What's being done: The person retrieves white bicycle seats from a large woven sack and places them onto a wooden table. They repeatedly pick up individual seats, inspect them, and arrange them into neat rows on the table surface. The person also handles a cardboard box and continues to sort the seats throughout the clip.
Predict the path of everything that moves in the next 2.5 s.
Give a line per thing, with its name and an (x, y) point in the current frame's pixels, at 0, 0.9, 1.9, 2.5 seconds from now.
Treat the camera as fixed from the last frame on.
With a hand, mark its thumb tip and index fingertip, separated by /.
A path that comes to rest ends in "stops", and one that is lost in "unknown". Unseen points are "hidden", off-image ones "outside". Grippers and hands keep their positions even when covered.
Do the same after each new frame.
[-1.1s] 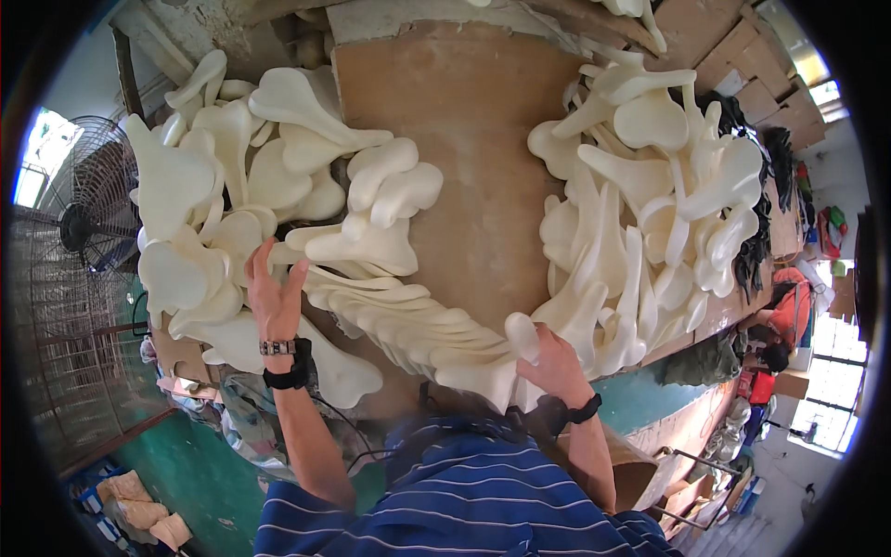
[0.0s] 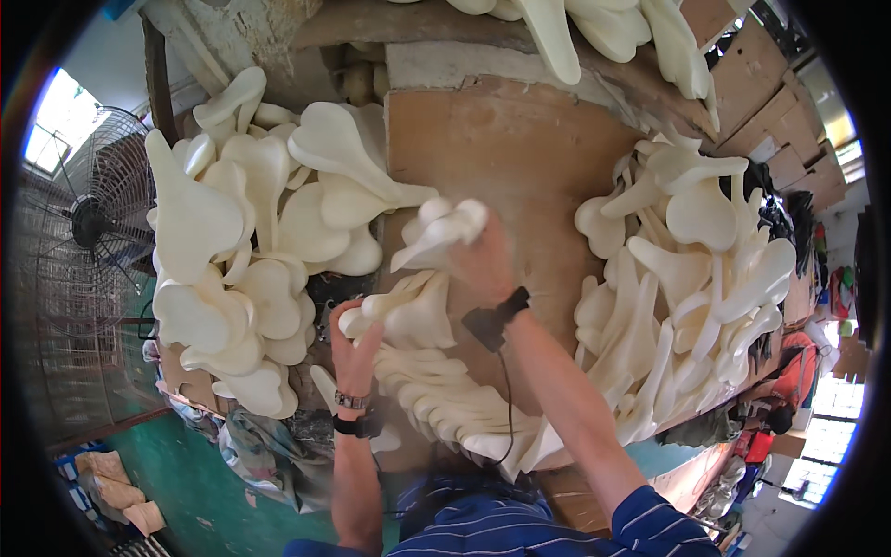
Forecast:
small stack of white foam bicycle seats: (439, 233) (514, 186) (498, 185) (500, 193)
right hand: (449, 243)/(463, 209) (525, 199)/(556, 179) (503, 206)/(533, 178) (507, 215)/(513, 213)

